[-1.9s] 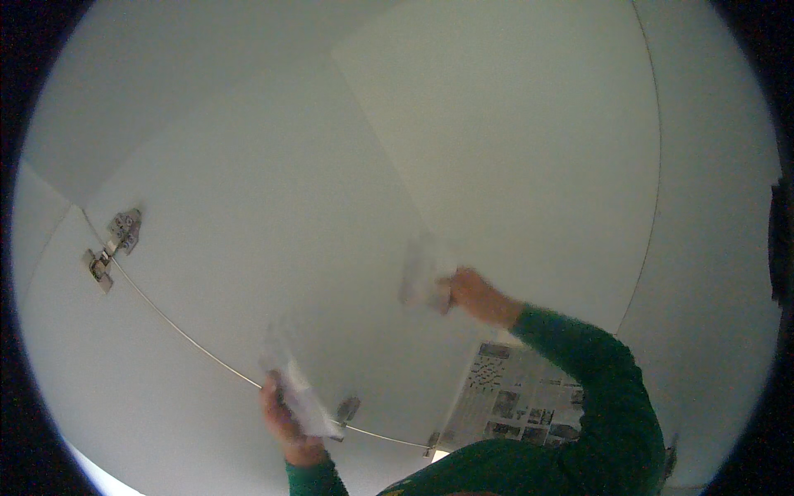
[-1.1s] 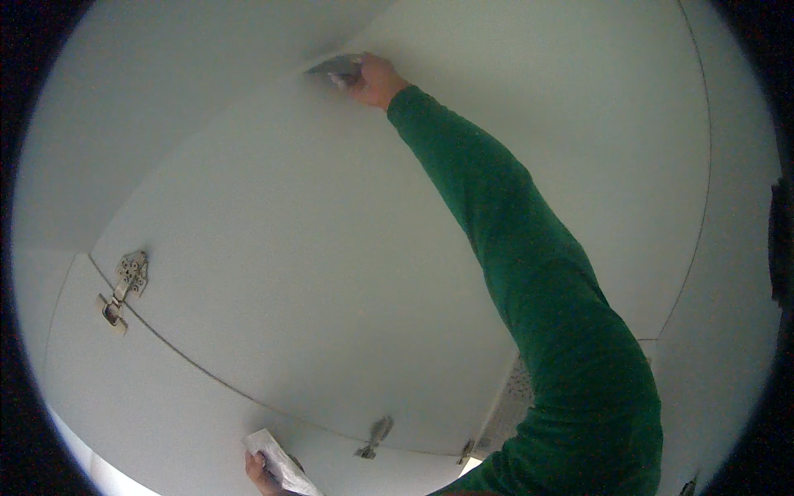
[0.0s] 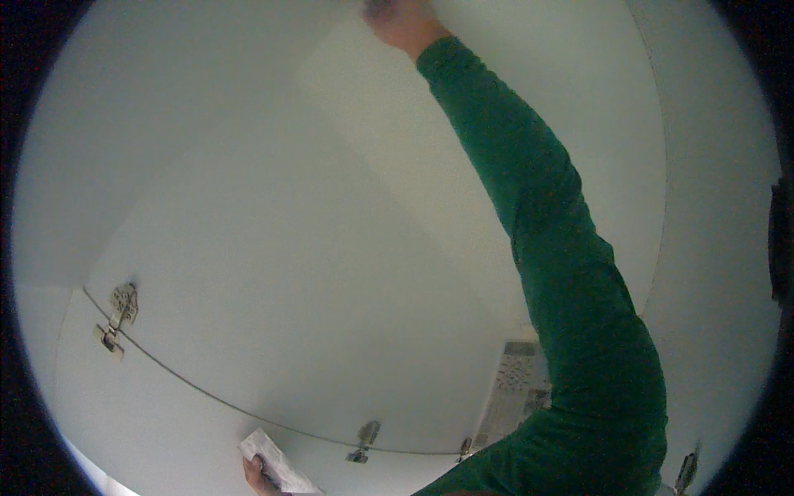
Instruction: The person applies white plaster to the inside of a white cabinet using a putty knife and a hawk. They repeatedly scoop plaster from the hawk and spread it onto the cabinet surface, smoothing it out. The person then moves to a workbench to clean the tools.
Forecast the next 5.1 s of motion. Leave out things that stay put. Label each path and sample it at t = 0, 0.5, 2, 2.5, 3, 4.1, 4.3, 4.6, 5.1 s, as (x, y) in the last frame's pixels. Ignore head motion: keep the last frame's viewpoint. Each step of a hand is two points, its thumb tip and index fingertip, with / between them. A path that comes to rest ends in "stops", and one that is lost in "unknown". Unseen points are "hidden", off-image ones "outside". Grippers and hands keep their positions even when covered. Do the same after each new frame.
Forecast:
metal putty scraper blade: (359, 57) (483, 54) (402, 273) (299, 100) (281, 89) (290, 88) (286, 93) (278, 104) (280, 98)
metal plate with plaster (hawk): (277, 463) (331, 445) (265, 386) (269, 423) (270, 429) (269, 431) (269, 437) (270, 440) (269, 430)
small crumpled rag: (376, 7) (514, 87) hidden hidden (295, 90) (303, 101) (299, 106) (291, 114) (290, 107)
left hand: (254, 459)/(251, 439) (311, 433)/(320, 419) (250, 401)/(245, 380) (265, 439)/(254, 426) (262, 452)/(248, 440) (257, 453)/(248, 442) (254, 458)/(245, 449) (258, 460)/(250, 450) (258, 447)/(246, 436)
right hand: outside (503, 114)/(494, 100) (426, 278)/(418, 273) (308, 115)/(309, 97) (289, 99)/(295, 86) (294, 100)/(295, 92) (292, 104)/(293, 99) (298, 95)/(289, 96) (298, 85)/(288, 90)

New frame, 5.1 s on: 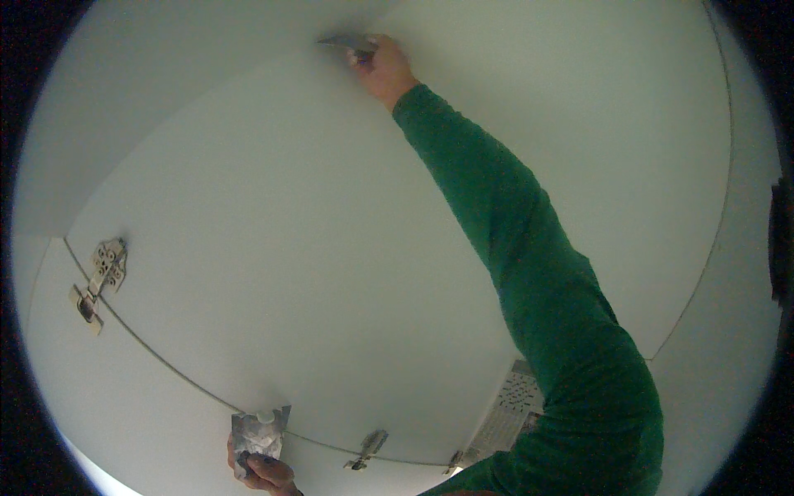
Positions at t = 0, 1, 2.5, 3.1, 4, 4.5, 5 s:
metal putty scraper blade: (349, 43) (385, 280) outside outside (402, 391) (411, 61) (389, 34)
metal plate with plaster (hawk): (259, 436) (320, 406) (261, 421) (263, 433) (364, 403) (271, 431) (269, 424)
small crumpled rag: (359, 57) hidden hidden hidden hidden (431, 81) (404, 50)
left hand: (245, 456)/(231, 436) (285, 413)/(302, 387) (248, 449)/(246, 437) (251, 457)/(253, 445) (319, 409)/(342, 387) (256, 453)/(248, 437) (257, 457)/(248, 437)
right hand: (374, 33)/(361, 36) (428, 280)/(396, 273) unknown

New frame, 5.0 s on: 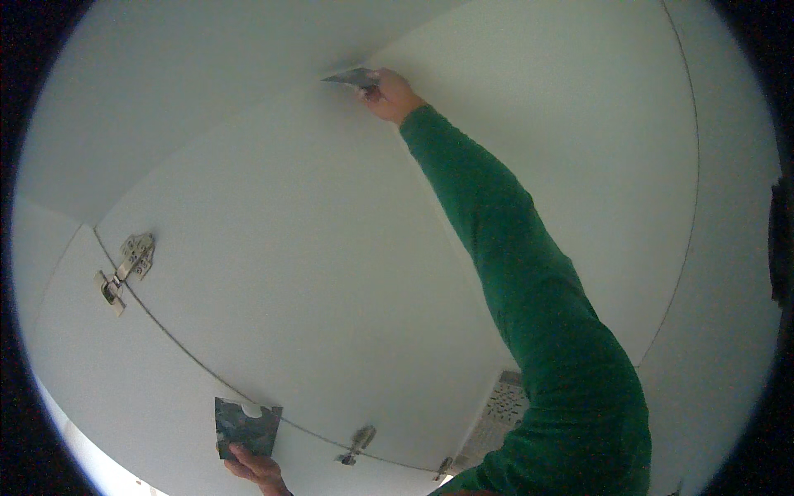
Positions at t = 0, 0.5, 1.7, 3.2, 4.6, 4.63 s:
metal putty scraper blade: (352, 78) (341, 68) (611, 0) outside (403, 53) (397, 59)
metal plate with plaster (hawk): (247, 429) (248, 439) (244, 436) (269, 412) (307, 438) (308, 439)
small crumpled rag: (366, 93) (357, 84) (603, 7) hidden hidden hidden
left hand: (234, 457)/(228, 440) (235, 455)/(232, 442) (236, 453)/(229, 436) (245, 420)/(247, 403) (279, 434)/(284, 424) (280, 432)/(285, 420)
right hand: (343, 99)/(342, 94) (371, 58)/(357, 65) outside outside (400, 73)/(418, 42) (396, 78)/(412, 47)

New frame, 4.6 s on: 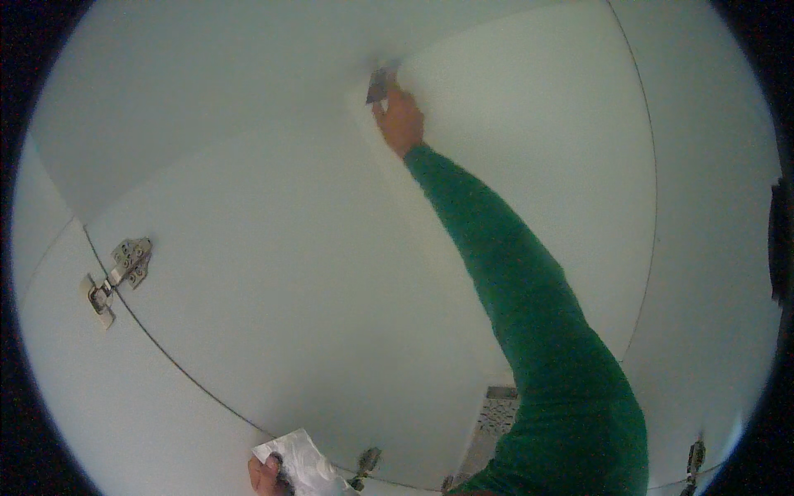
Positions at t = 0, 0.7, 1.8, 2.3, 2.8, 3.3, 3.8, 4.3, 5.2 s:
metal putty scraper blade: (378, 84) (417, 403) (433, 387) (440, 398) (389, 402) outside outside outside outside
metal plate with plaster (hawk): (300, 465) (365, 436) (438, 438) (435, 454) (394, 458) outside outside outside hidden
small crumpled rag: hidden hidden (511, 392) (494, 400) (476, 408) (350, 138) (336, 116) (286, 126) (318, 128)
left hand: (269, 459)/(273, 447) (333, 437)/(344, 421) (413, 427)/(426, 425) (413, 426)/(431, 430) (366, 453)/(366, 438) outside outside outside unknown
right hand: (377, 103)/(393, 73) (449, 405)/(425, 398) (511, 387)/(500, 366) (491, 427)/(464, 413) (480, 397)/(465, 390) (340, 130)/(337, 121) (330, 113)/(326, 108) (278, 117)/(276, 119) (309, 140)/(310, 133)

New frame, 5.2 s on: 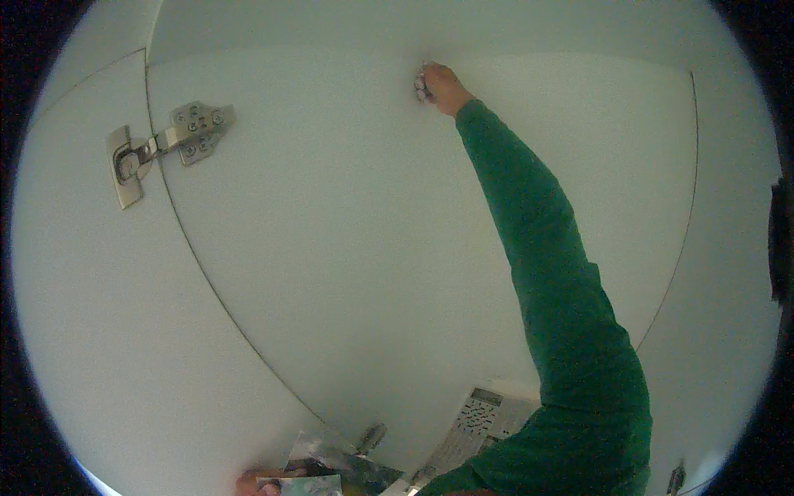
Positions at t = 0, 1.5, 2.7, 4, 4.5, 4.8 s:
metal putty scraper blade: (341, 461) outside (471, 454) outside (424, 467) (438, 444)
metal plate with plaster (hawk): (304, 486) outside outside outside outside (407, 477)
small crumpled rag: (423, 87) hidden hidden (324, 145) (435, 142) (443, 129)
left hand: (269, 481)/(272, 494) outside outside/(392, 486) outside (358, 493)/(367, 494) (384, 474)/(392, 461)
right hand: (416, 92)/(418, 88) (285, 139)/(301, 121) (525, 495)/(500, 490) (308, 129)/(315, 132) (431, 113)/(426, 121) (437, 100)/(437, 110)

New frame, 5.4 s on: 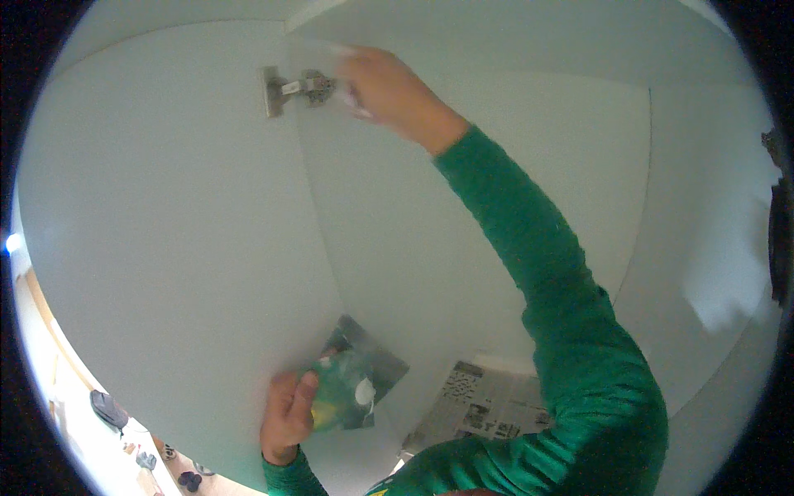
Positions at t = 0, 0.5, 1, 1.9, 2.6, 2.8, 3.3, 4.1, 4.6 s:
metal putty scraper blade: (370, 355) (439, 332) (450, 356) (334, 400) (295, 387) (283, 382) (331, 366) (438, 372) (401, 427)
metal plate with plaster (hawk): (339, 394) (390, 356) (398, 372) (297, 416) (261, 395) (250, 389) (299, 376) (397, 364) (393, 404)
small crumpled rag: (352, 99) hidden hidden (331, 102) (237, 105) (239, 113) hidden hidden hidden
left hand: (309, 378)/(317, 372) (353, 339)/(360, 329) (371, 358)/(376, 333) (275, 391)/(275, 399) (243, 377)/(251, 389) (235, 365)/(247, 381) (273, 357)/(284, 358) (384, 341)/(403, 349) (374, 408)/(386, 389)
right hand: (345, 90)/(341, 95) (459, 331)/(428, 293) (473, 323)/(437, 324) (324, 97)/(328, 101) (235, 103)/(232, 98) (232, 108)/(232, 108) (324, 312)/(296, 278) (419, 399)/(414, 362) (409, 445)/(421, 428)

